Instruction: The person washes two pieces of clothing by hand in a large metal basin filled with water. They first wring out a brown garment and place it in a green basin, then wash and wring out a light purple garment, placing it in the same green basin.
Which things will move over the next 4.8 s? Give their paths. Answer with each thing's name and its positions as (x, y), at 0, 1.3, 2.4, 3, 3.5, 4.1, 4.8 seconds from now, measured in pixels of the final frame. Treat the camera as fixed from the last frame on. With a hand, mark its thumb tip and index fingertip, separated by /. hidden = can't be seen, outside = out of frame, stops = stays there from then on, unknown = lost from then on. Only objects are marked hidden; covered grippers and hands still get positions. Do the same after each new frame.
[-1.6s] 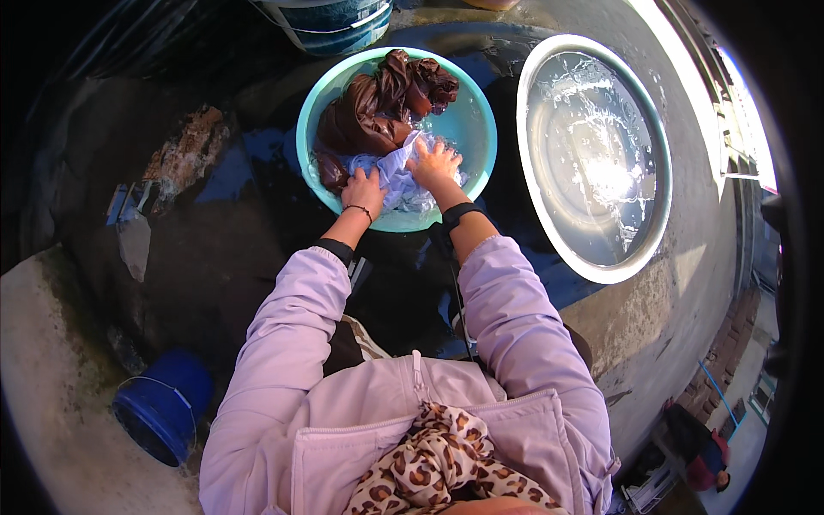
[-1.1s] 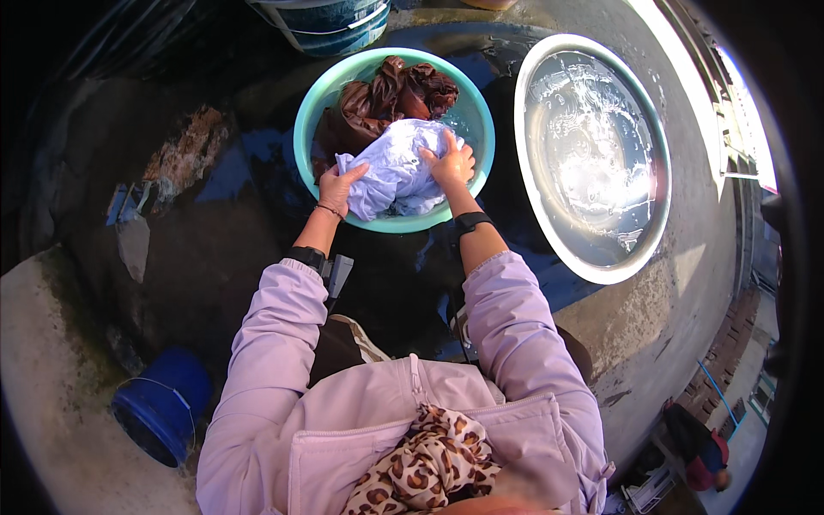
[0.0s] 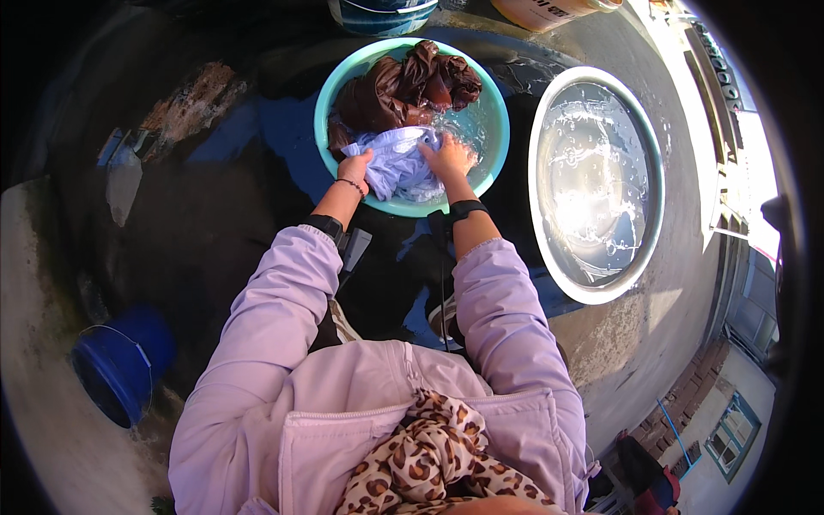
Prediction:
light purple garment: (398, 162) (407, 167) (414, 159) (405, 162) (420, 149) (438, 162) (414, 157)
left hand: (369, 147)/(371, 148) (385, 188)/(391, 162) (385, 188)/(387, 171) (365, 132)/(366, 134) (383, 132)/(381, 126) (368, 133)/(403, 149) (361, 173)/(360, 148)
right hand: (415, 153)/(433, 132) (404, 186)/(404, 155) (409, 190)/(402, 181) (449, 159)/(463, 146) (475, 122)/(468, 118) (379, 212)/(408, 134) (432, 140)/(439, 123)

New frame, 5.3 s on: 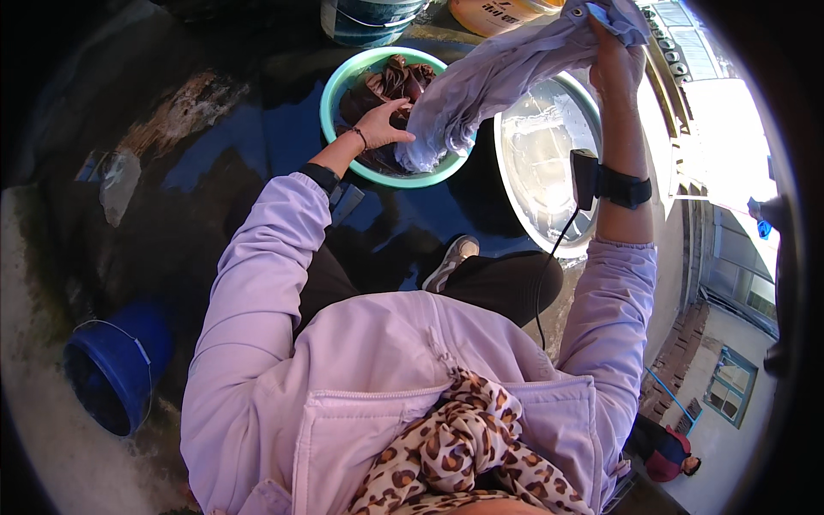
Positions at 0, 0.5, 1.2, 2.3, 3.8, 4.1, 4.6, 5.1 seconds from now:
light purple garment: (496, 75) (502, 73) (412, 124) (400, 135) (456, 121) stops
left hand: (412, 139)/(406, 100) (411, 123)/(409, 119) (387, 170)/(395, 143) (376, 166)/(383, 139) (236, 263)/(233, 273) (263, 427)/(258, 429) unknown

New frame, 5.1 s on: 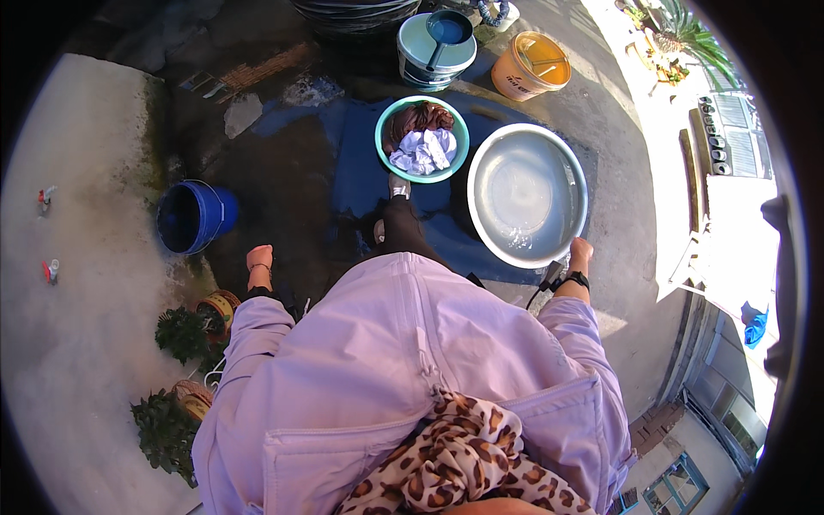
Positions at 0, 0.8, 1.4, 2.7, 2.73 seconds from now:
left hand: (268, 244)/(267, 247) (276, 256)/(277, 263) stops
right hand: (570, 238)/(570, 239) (595, 243)/(596, 246) (600, 239)/(600, 244) (592, 266)/(593, 264) (592, 267)/(594, 265)

